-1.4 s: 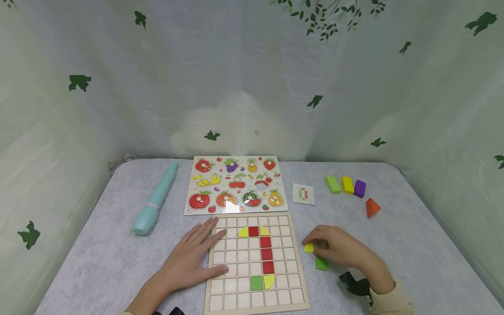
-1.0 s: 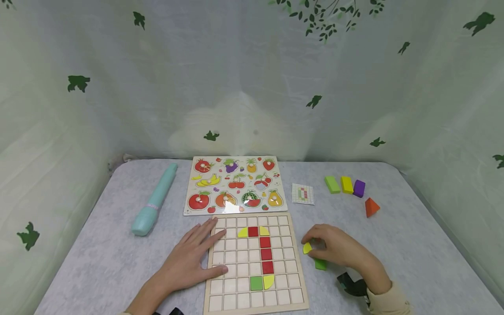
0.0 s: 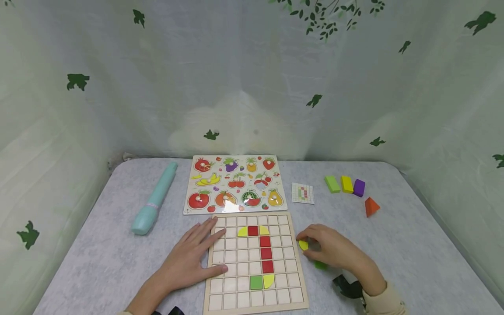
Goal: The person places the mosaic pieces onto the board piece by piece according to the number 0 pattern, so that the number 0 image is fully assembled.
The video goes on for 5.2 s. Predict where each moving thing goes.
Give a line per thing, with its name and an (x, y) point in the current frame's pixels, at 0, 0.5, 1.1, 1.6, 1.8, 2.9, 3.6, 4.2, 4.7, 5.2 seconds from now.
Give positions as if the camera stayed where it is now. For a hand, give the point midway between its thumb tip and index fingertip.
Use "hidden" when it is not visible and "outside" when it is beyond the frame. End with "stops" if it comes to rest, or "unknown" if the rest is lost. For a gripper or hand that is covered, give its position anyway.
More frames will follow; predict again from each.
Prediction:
yellow quarter-circle mosaic piece: (303, 245) (285, 251) (255, 277) (246, 283) stops
green square mosaic piece: (316, 234) (316, 234) (316, 234) (316, 234) (316, 234) (316, 234) (316, 234) (316, 234) (308, 231) (287, 231)
right hand: (291, 248) (273, 254) (244, 282) (234, 287) (231, 286) (255, 265) (300, 233) (308, 235) (299, 233) (278, 234)

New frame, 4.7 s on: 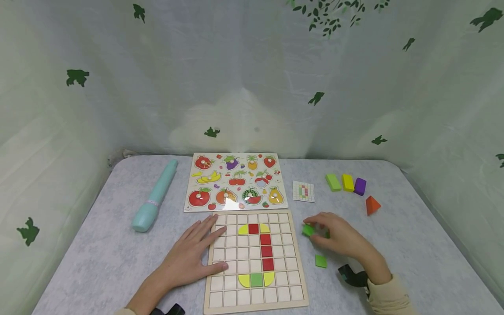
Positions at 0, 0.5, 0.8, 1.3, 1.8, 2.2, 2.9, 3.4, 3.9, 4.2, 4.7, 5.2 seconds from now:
green square mosaic piece: (309, 230) (287, 230) (273, 237) (250, 254) (244, 265) stops
green square mosaic piece: (320, 261) (320, 261) (320, 261) (320, 261) (320, 261) (320, 261) (320, 261) (320, 261) (320, 260) (318, 257) (298, 246) (274, 241)
right hand: (300, 231) (279, 232) (265, 238) (243, 254) (237, 267) (236, 267) (273, 247) (302, 250) (310, 261) (307, 258) (288, 248) (264, 243)

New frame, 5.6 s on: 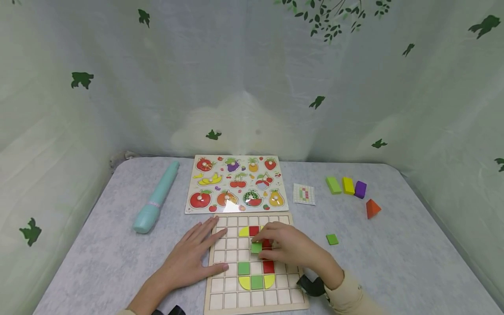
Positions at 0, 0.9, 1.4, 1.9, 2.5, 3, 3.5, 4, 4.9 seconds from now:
green square mosaic piece: (257, 248) (244, 256) stops
green square mosaic piece: (332, 239) (332, 239) (332, 239) (332, 239) (332, 239) (328, 231) (309, 223) (280, 220) hidden
right hand: (247, 250) (236, 257) (270, 242) (299, 231) (320, 237) (319, 233) (299, 225) (270, 222) unknown

